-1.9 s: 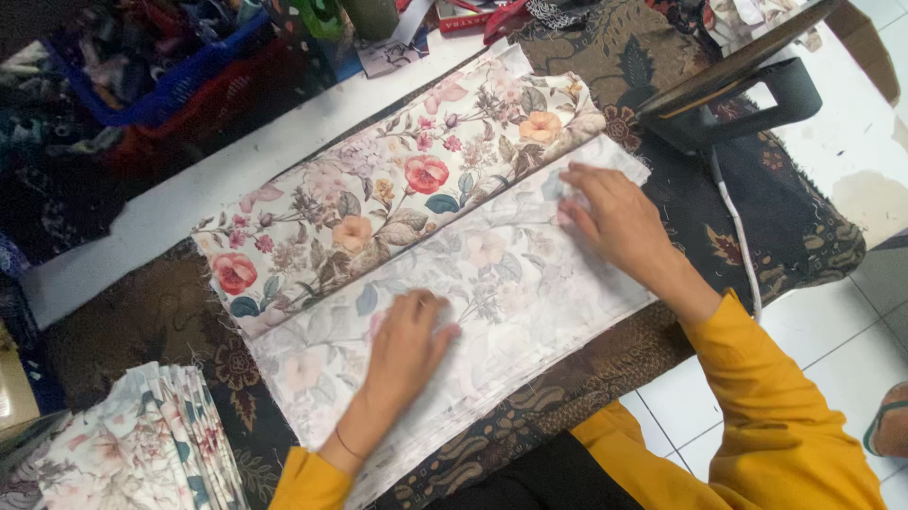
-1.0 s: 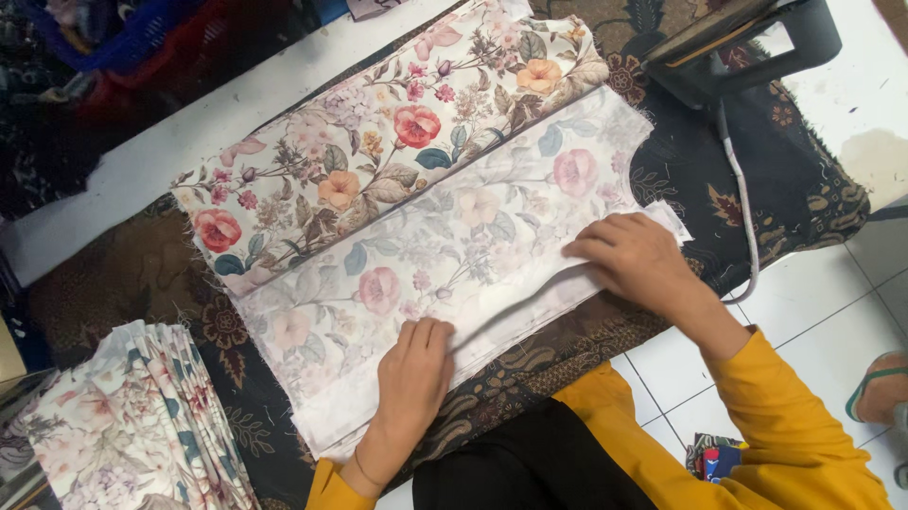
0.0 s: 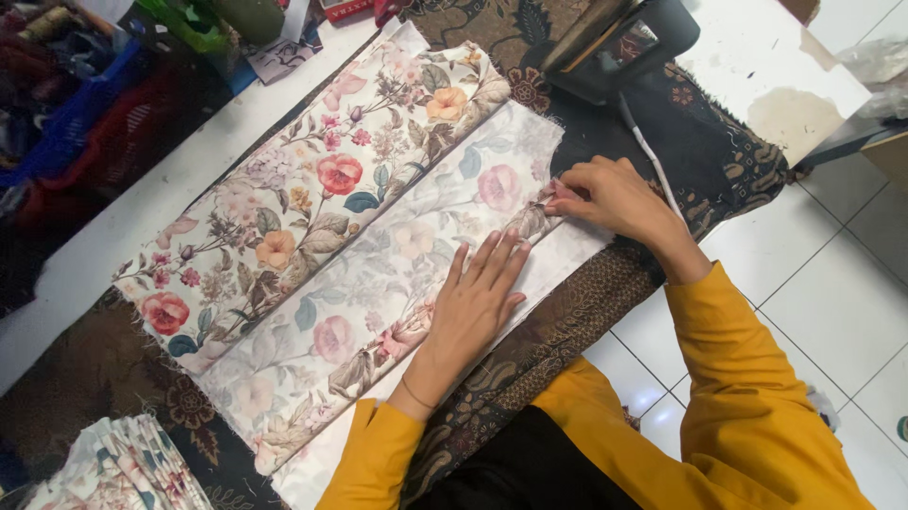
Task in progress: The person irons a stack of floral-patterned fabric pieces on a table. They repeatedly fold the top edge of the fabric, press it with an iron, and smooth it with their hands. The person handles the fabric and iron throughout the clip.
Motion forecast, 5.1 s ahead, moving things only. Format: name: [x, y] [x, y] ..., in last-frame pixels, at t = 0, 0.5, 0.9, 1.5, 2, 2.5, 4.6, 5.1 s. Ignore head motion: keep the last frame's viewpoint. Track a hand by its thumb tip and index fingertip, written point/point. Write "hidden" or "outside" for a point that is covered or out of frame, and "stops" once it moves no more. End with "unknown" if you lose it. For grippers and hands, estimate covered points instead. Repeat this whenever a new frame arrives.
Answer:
floral fabric piece: [390, 280] [389, 278] [388, 285] [381, 298] [376, 299] [378, 300] [423, 269] [380, 280]
left hand: [523, 297]/[523, 245] [543, 303]/[531, 246] [435, 315]/[410, 280] [304, 451]/[297, 432] [267, 488]/[259, 460] [264, 491]/[254, 461] unknown
right hand: [551, 212]/[563, 200] [535, 250]/[527, 214] [514, 298]/[502, 247] [498, 313]/[484, 265] [516, 290]/[506, 253] [517, 290]/[507, 253] [513, 324]/[498, 271] [515, 311]/[500, 258]

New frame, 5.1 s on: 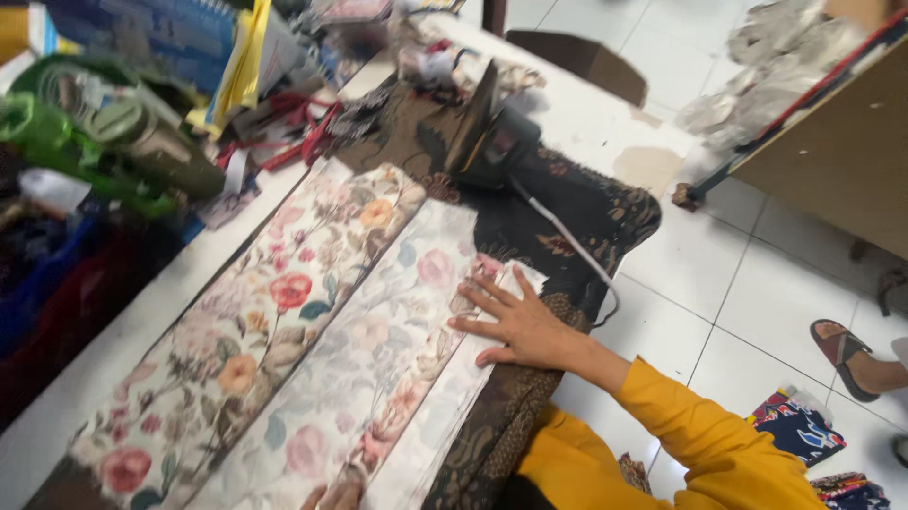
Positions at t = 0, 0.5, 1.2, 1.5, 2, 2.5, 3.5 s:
gray electric iron: [491, 136] [491, 136] [491, 136] [491, 136] [491, 136] [491, 136] [466, 169]
left hand: [357, 481]/[374, 443] [371, 478]/[381, 447] [413, 410]/[417, 394] [421, 394]/[438, 356] [424, 395]/[449, 337] [428, 396]/[454, 330] [432, 396]/[454, 330]
right hand: [478, 364]/[451, 321] [477, 368]/[448, 326] [477, 365]/[450, 322] [473, 368]/[450, 320] [487, 284]/[485, 263] [473, 286]/[471, 270] [474, 194]/[482, 173]

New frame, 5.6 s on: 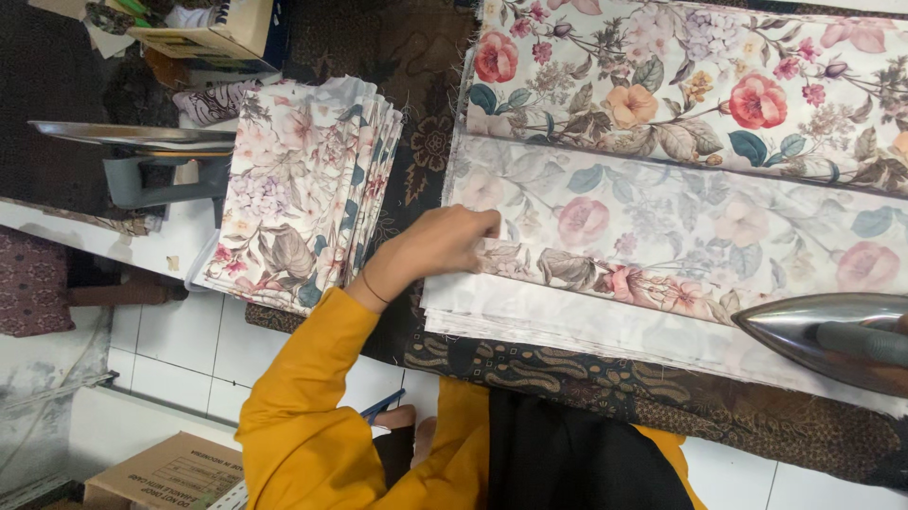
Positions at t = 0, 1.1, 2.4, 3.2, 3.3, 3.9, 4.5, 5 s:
gray electric iron: hidden [845, 341] [786, 308] [647, 272] [629, 271] [563, 256] [525, 245] [569, 248]
floral fabric piece: [670, 238] [682, 245] [699, 237] [670, 222] [666, 220] [660, 232] [665, 238] [688, 223]
left hand: [479, 267]/[490, 234] [450, 268]/[459, 232] [460, 262]/[469, 229] [446, 259]/[458, 228] [445, 261]/[456, 228] [438, 260]/[454, 226] [417, 238]/[436, 215] [462, 254]/[461, 241]

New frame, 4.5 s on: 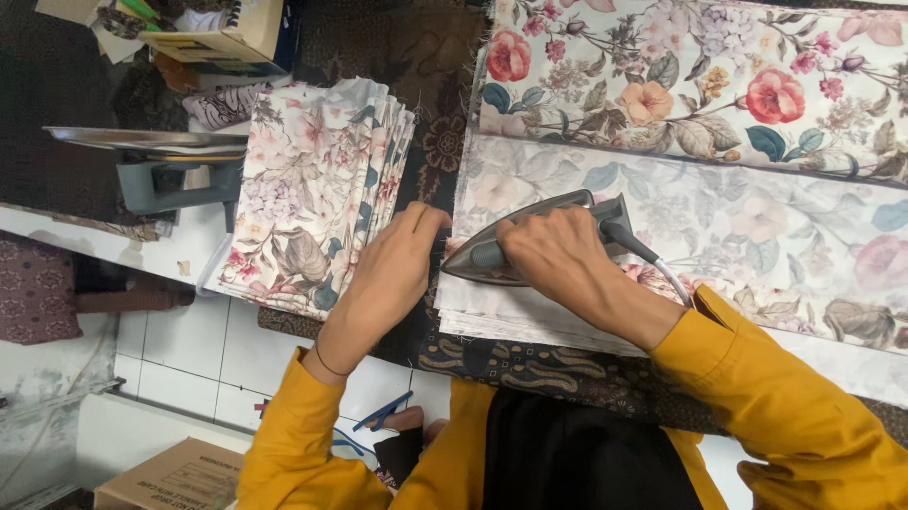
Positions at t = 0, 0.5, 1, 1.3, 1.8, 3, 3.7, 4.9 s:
gray electric iron: [532, 244] [588, 243] [645, 255] [655, 259] outside outside stops
floral fabric piece: [681, 234] [704, 217] [721, 217] [704, 215] [685, 220] [699, 208] [726, 80] [757, 86]
left hand: [421, 245]/[441, 220] [468, 258]/[466, 244] [492, 268]/[485, 251] [483, 268]/[476, 248] [479, 267]/[482, 254] [513, 143]/[508, 130] outside [673, 144]/[687, 69]
right hand: [524, 238]/[526, 235] [569, 257]/[582, 243] [622, 260]/[634, 254] [640, 258]/[652, 257] [899, 346]/outside outside outside outside

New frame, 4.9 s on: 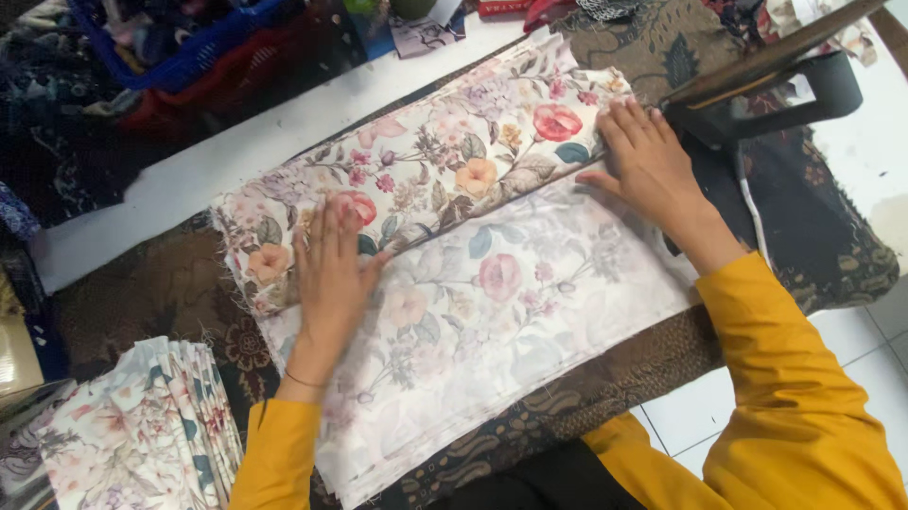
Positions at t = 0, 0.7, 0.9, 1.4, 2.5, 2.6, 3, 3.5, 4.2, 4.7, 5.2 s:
floral fabric piece: [482, 326] [467, 297] [470, 297] [459, 287] [454, 277] [453, 276] [454, 288] [485, 284] stops
left hand: [393, 259]/[359, 212] [503, 389]/[499, 382] [501, 379]/[499, 376] [353, 427]/[347, 410] [617, 385]/[607, 299] [605, 377]/[596, 304] [471, 384]/[446, 357] [361, 441]/[346, 424] [318, 466]/[307, 434] [313, 470]/[302, 436] [310, 472]/[299, 441]
right hand: [576, 181]/[598, 117] [583, 381]/[574, 332] [581, 366]/[574, 331] [676, 271]/[665, 257] [619, 310]/[621, 270] [599, 329]/[601, 278] [593, 366]/[585, 296] [583, 367]/[574, 307] [595, 353]/[593, 303] stops

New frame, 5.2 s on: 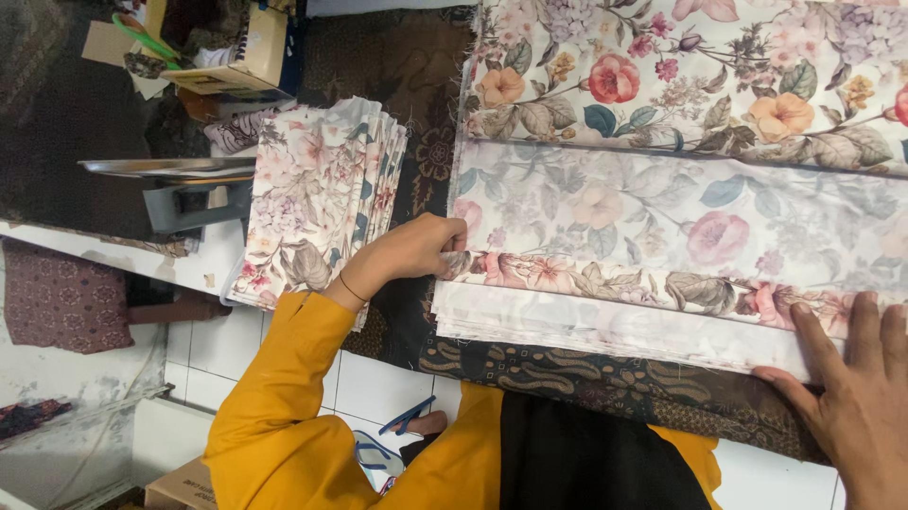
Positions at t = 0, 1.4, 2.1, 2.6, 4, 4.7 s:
gray electric iron: outside outside outside outside outside [893, 321]
floral fabric piece: [681, 238] [702, 236] [710, 233] [698, 231] [680, 230] [678, 231]
left hand: [448, 277]/[453, 249] [558, 287]/[604, 282] [655, 300]/[745, 313] [660, 305]/[766, 322] [645, 306]/[762, 322] [579, 286]/[592, 237]
right hand: [764, 373]/[812, 325] [776, 378]/[828, 314] [778, 381]/[842, 318] [768, 385]/[841, 329] outside [860, 350]/outside

